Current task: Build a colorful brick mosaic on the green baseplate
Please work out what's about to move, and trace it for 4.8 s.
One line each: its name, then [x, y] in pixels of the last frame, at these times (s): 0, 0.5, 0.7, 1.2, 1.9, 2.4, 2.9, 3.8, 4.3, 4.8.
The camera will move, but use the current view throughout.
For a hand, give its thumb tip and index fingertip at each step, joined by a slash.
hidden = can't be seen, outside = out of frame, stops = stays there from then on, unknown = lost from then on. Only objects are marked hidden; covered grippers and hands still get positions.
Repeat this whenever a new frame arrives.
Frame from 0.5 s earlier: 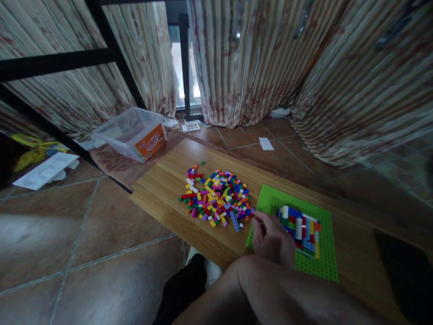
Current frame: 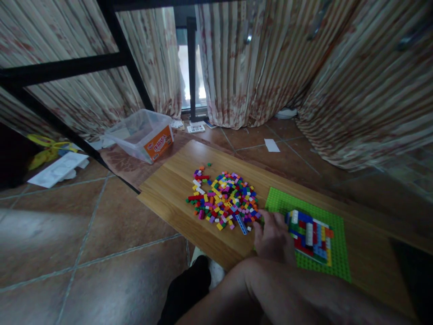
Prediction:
long red brick: [204, 178] [204, 178] [204, 178] [206, 177] [205, 173] [311, 240] [336, 259] [301, 243] stops
right hand: [258, 222]/[252, 209] [253, 220]/[254, 212] [259, 225]/[257, 217] [263, 229]/[259, 222] [264, 230]/[255, 229] [315, 244]/[306, 229] [352, 270]/[338, 261] [329, 255]/[316, 249] [327, 251]/[318, 247] [326, 251]/[317, 249]

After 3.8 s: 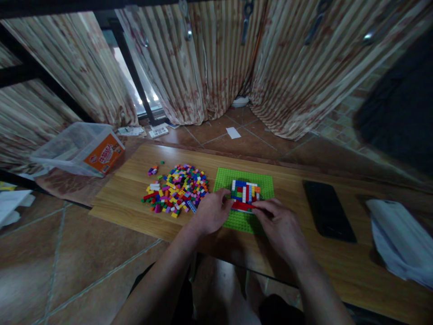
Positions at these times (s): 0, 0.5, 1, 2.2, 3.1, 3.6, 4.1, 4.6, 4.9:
left hand: [231, 200]/[232, 197] [239, 199]/[230, 192] [239, 200]/[230, 192] [239, 201]/[232, 195] [154, 159]/[159, 159] [141, 166]/[141, 164] [142, 167]/[141, 164] [148, 166]/[149, 165] [182, 174]/[183, 178]
right hand: [255, 208]/[250, 207] [254, 205]/[251, 205] [253, 206]/[251, 207] [252, 208]/[253, 205] [218, 215]/[214, 216] [209, 205]/[204, 199] [206, 201]/[204, 201] [207, 200]/[205, 201] [204, 195]/[204, 197]

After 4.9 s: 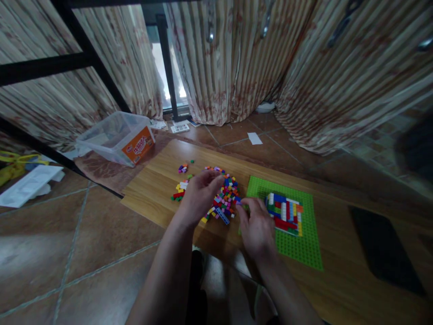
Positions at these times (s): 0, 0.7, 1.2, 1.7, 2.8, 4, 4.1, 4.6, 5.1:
small purple brick: [238, 202] [259, 204] [306, 202] [298, 214] [291, 216] hidden hidden hidden hidden
small blue brick: hidden hidden hidden hidden [266, 204] [302, 211] [313, 214] [301, 217] [301, 216]
left hand: [226, 178]/[225, 182] [265, 205]/[262, 204] [262, 196]/[258, 197] [268, 200]/[263, 202] [266, 206]/[269, 207] [273, 219]/[280, 212] [266, 212]/[272, 207] [263, 211]/[270, 211] [260, 212]/[269, 212]
right hand: [241, 203]/[238, 205] [257, 207]/[259, 207] [308, 205]/[306, 200] [298, 216]/[292, 216] [291, 214]/[292, 215] [306, 218]/[299, 211] [313, 216]/[309, 211] [306, 220]/[299, 214] [306, 220]/[297, 216]

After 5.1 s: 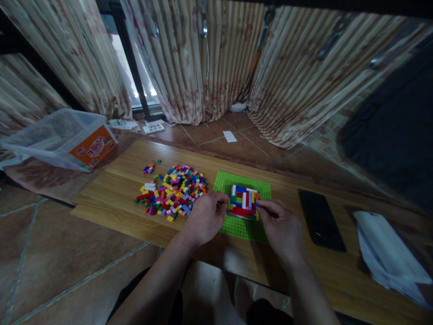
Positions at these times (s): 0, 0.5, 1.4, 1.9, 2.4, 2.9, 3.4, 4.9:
left hand: [222, 205]/[231, 204] [223, 206]/[231, 205] [223, 206]/[231, 205] [223, 206]/[231, 204] [205, 196]/[212, 199] [182, 189]/[189, 185] [203, 197]/[208, 194] [230, 200]/[232, 193]
right hand: [260, 207]/[255, 204] [256, 207]/[253, 206] [258, 205]/[256, 199] [255, 206]/[255, 199] [255, 206]/[255, 200] [258, 205]/[256, 202] [256, 206]/[254, 203] [268, 204]/[265, 203]

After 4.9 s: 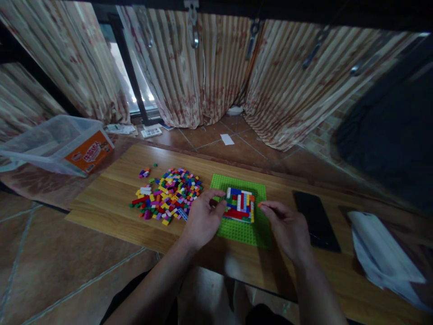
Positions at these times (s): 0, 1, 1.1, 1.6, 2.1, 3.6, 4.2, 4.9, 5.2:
small orange brick: [259, 205] [250, 205] [249, 206] [251, 205] [252, 206] hidden hidden hidden hidden
small green and white brick piece: hidden hidden hidden hidden hidden hidden hidden [221, 189] [230, 193]
left hand: [224, 202]/[227, 196] [224, 205]/[228, 198] [224, 205]/[228, 198] [224, 207]/[228, 199] [221, 205]/[225, 199] [227, 219]/[229, 212] [191, 185]/[195, 179] [224, 193]/[218, 190] [231, 198]/[230, 193]
right hand: [262, 206]/[259, 205] [251, 206]/[246, 206] [251, 206]/[246, 207] [251, 206]/[250, 200] [255, 204]/[256, 198] [251, 199]/[255, 192] [248, 197]/[251, 193] [233, 199]/[231, 191] [232, 199]/[230, 193]

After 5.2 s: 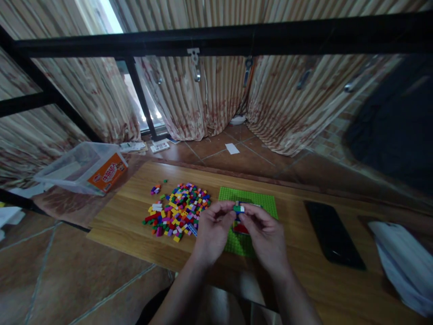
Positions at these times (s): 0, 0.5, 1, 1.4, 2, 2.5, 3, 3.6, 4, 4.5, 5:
small blue brick: [238, 215] [238, 215] [239, 215] [248, 218] [267, 214] [263, 216] stops
left hand: [240, 214]/[239, 208] [244, 215]/[243, 220] [242, 215]/[240, 224] [235, 207]/[229, 217] [194, 198]/[193, 200] [193, 200]/[193, 199] stops
right hand: [241, 215]/[239, 208] [238, 218]/[236, 213] [238, 224]/[239, 210] [251, 218]/[250, 204] [270, 215]/[269, 212] [263, 218]/[266, 218] [262, 220]/[264, 219] [263, 218]/[264, 221] [259, 217]/[262, 221] [266, 214]/[266, 218] [262, 214]/[263, 219]

